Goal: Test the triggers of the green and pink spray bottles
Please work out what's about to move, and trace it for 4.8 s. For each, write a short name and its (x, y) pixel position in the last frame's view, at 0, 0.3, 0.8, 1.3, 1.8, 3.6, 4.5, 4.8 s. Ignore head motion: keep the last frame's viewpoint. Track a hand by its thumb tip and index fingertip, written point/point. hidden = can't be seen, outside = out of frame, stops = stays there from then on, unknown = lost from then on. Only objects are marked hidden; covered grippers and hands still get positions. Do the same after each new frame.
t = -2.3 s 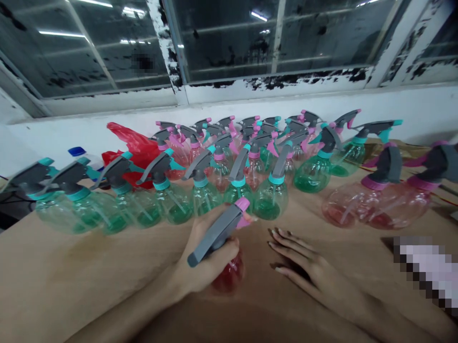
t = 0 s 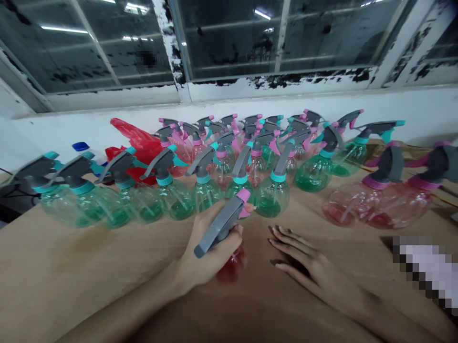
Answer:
pink spray bottle with grey trigger head: (228, 242) (228, 242) (226, 243) (225, 243) (226, 235) (225, 238) (355, 224) (330, 205)
left hand: (238, 229)/(247, 220) (237, 229)/(245, 222) (237, 230)/(243, 227) (238, 231)/(244, 230) (236, 223)/(235, 227) (239, 221)/(243, 216) (402, 231)/(373, 178) (326, 234)/(316, 197)
right hand: (283, 266)/(270, 242) (283, 265)/(270, 242) (283, 266)/(270, 243) (283, 266)/(270, 242) (283, 265)/(270, 241) (281, 266)/(269, 238) (335, 252)/(340, 223) (333, 223)/(337, 199)

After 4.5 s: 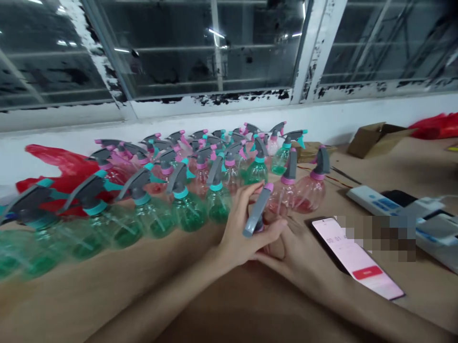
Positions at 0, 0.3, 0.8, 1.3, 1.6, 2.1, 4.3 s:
pink spray bottle with grey trigger head: (262, 224) (257, 209) (250, 189) stops
pink spray bottle with grey trigger head: (285, 190) (285, 190) (285, 190) (285, 190) (285, 190) (283, 188) (170, 275)
left hand: (284, 224)/(268, 186) (249, 235)/(240, 205) (231, 247)/(231, 240) (234, 244)/(236, 239) (231, 241)/(232, 236) (237, 248)/(238, 249) (167, 268)/(184, 249)
right hand: (253, 250)/(257, 224) (260, 224)/(261, 202) (251, 195)/(253, 175) (247, 196)/(253, 172) (286, 202)/(284, 200) (282, 194)/(289, 178) (221, 288)/(214, 246)

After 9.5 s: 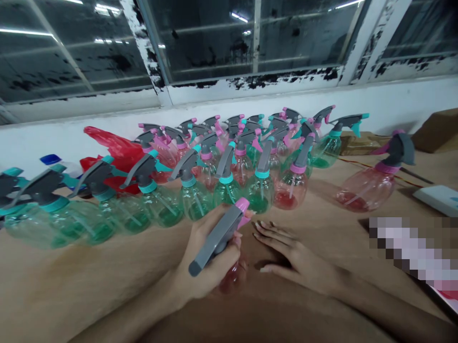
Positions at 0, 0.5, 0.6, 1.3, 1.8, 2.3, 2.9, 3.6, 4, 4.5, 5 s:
pink spray bottle with grey trigger head: (226, 255) (226, 255) (227, 255) (225, 257) (225, 256) (237, 251) (336, 216) (326, 173) (325, 170) (328, 175) (328, 175)
pink spray bottle with grey trigger head: (373, 180) (373, 180) (373, 180) (373, 180) (373, 180) (373, 180) (373, 180) (373, 180) (373, 180) (373, 180) (366, 174)
left hand: (235, 240)/(255, 228) (235, 239)/(254, 225) (235, 241)/(256, 224) (234, 244)/(247, 238) (235, 240)/(255, 221) (255, 230)/(264, 213) (367, 239)/(341, 179) (298, 237)/(298, 228) (301, 221)/(300, 222) (313, 223)/(314, 228) (312, 227)/(313, 232)
right hand: (266, 271)/(254, 234) (266, 271)/(254, 233) (267, 271)/(254, 234) (267, 271)/(255, 233) (267, 271)/(255, 233) (267, 302)/(256, 234) (330, 240)/(334, 215) (329, 183)/(335, 167) (334, 184)/(341, 161) (394, 175)/(401, 167) (381, 165)/(371, 164)

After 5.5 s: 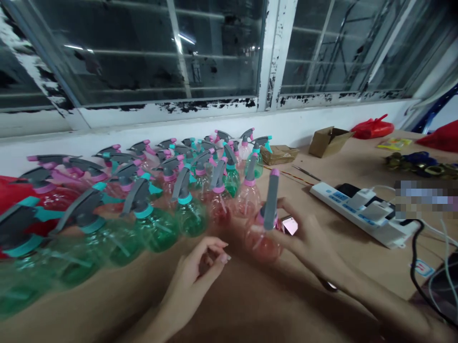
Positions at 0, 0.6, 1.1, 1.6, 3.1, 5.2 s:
pink spray bottle with grey trigger head: (266, 227) (149, 297) (125, 311) (117, 307) (114, 316) (114, 314)
left hand: (223, 256)/(224, 251) (112, 339)/(126, 260) (108, 312)/(115, 275) (105, 300)/(121, 266) (103, 307)/(112, 293) (104, 301)/(100, 306)
right hand: (261, 228)/(262, 217) (120, 337)/(129, 304) outside/(103, 308) (198, 283)/(192, 265) (200, 281)/(191, 265) (201, 278)/(193, 266)

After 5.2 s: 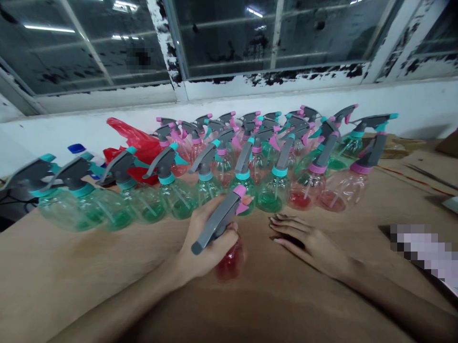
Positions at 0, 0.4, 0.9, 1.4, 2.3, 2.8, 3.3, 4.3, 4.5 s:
left hand: (232, 225)/(231, 228) (234, 228)/(238, 223) (234, 224)/(242, 218) (233, 222)/(239, 222) unknown

